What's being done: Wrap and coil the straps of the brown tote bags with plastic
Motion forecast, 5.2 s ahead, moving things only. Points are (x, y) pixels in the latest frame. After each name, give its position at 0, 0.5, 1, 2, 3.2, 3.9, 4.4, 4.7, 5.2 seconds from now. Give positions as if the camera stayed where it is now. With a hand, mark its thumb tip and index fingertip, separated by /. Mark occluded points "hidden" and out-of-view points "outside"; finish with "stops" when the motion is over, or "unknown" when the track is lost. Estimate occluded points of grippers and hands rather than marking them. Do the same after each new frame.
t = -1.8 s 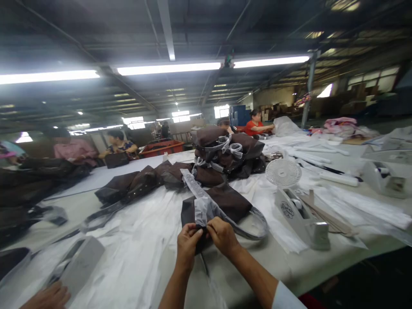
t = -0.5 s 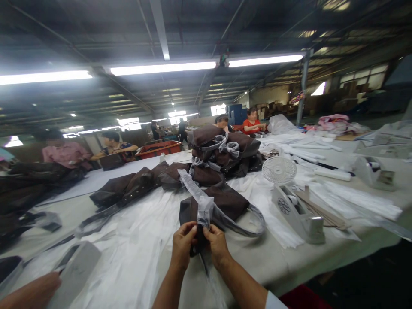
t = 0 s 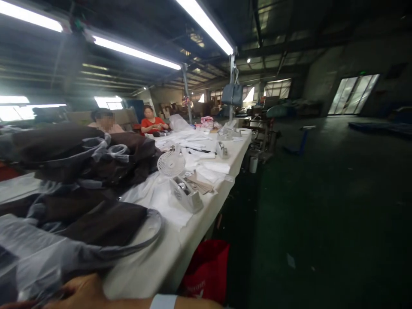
brown tote bag with plastic-wrapped strap: (78, 253) (83, 250) (77, 256) (67, 261) (77, 255) (78, 256) (76, 256) stops

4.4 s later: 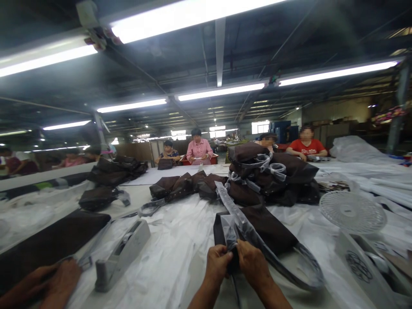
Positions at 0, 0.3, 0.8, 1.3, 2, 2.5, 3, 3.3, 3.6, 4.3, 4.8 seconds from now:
left hand: (231, 253)/(231, 256) (231, 253)/(232, 244) (228, 254)/(226, 252) (225, 257)/(225, 248) (220, 255)/(221, 261) (216, 259)/(219, 266) (220, 263)/(221, 266) (222, 255)/(219, 244) (223, 254)/(223, 247) (216, 275)/(214, 292) (208, 262)/(210, 273)
right hand: (240, 245)/(236, 248) (241, 252)/(237, 258) (238, 258)/(236, 267) (235, 258)/(233, 267) (227, 266)/(232, 274) (226, 259)/(229, 266) (228, 254)/(227, 257) (230, 253)/(228, 259) (225, 265)/(223, 270) (223, 293)/(217, 288) (220, 250)/(215, 237)

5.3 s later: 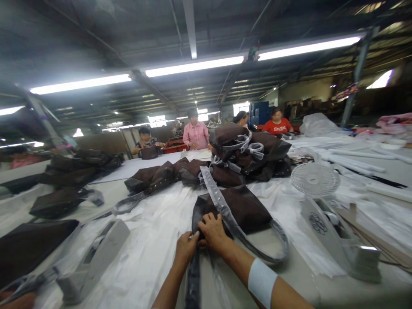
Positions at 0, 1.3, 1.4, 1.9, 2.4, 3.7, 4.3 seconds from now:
left hand: (198, 235)/(196, 237) (201, 236)/(202, 223) (197, 244)/(202, 230) (199, 250)/(202, 236) (201, 249)/(207, 243) (204, 245)/(213, 240) (207, 244)/(214, 241)
right hand: (199, 243)/(201, 226) (214, 265)/(211, 241) (233, 228)/(228, 212) (224, 220)/(222, 224) (241, 244)/(231, 237) (247, 253)/(247, 257) (230, 257)/(221, 245)

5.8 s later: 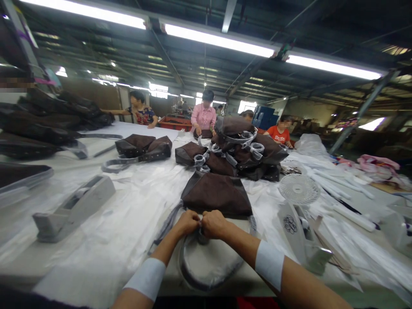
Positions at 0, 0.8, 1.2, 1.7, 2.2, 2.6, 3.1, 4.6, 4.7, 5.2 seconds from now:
left hand: (198, 224)/(200, 225) (197, 215)/(190, 223) (213, 228)/(213, 226) (212, 227)/(206, 232) unknown
right hand: (204, 228)/(205, 226) (218, 227)/(216, 224) (216, 225)/(218, 227) (220, 225)/(220, 225) (218, 221)/(217, 219) (217, 234)/(213, 223) (214, 232)/(213, 228) (212, 232)/(213, 234) (212, 232)/(213, 233) (209, 227)/(208, 228)

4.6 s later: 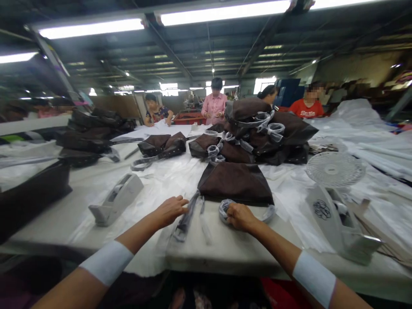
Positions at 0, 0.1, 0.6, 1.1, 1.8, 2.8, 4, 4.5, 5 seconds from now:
left hand: (181, 210)/(190, 214) (181, 215)/(189, 218) (216, 214)/(216, 219) (222, 216)/(224, 218) (225, 219)/(223, 210) (220, 215)/(220, 217) (221, 214)/(222, 215) (225, 210)/(224, 213) (222, 213)/(224, 217)
right hand: (230, 218)/(231, 220) (230, 218)/(231, 219) (227, 214)/(226, 215) (225, 214)/(224, 214) (225, 217)/(226, 211) (233, 215)/(237, 213) (236, 216)/(233, 215) (237, 216)/(233, 217) (240, 217)/(233, 218)

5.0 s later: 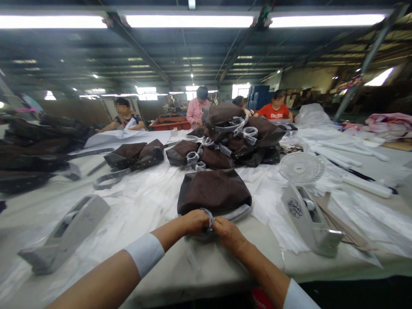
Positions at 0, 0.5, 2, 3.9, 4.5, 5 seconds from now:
brown cardboard strip: hidden hidden hidden (332, 201) (310, 189) (241, 239)
right hand: (220, 230)/(213, 232) (225, 223)/(221, 227) (210, 238)/(209, 224) (338, 205)/(340, 209) (325, 199)/(322, 203) (251, 247)/(251, 254)

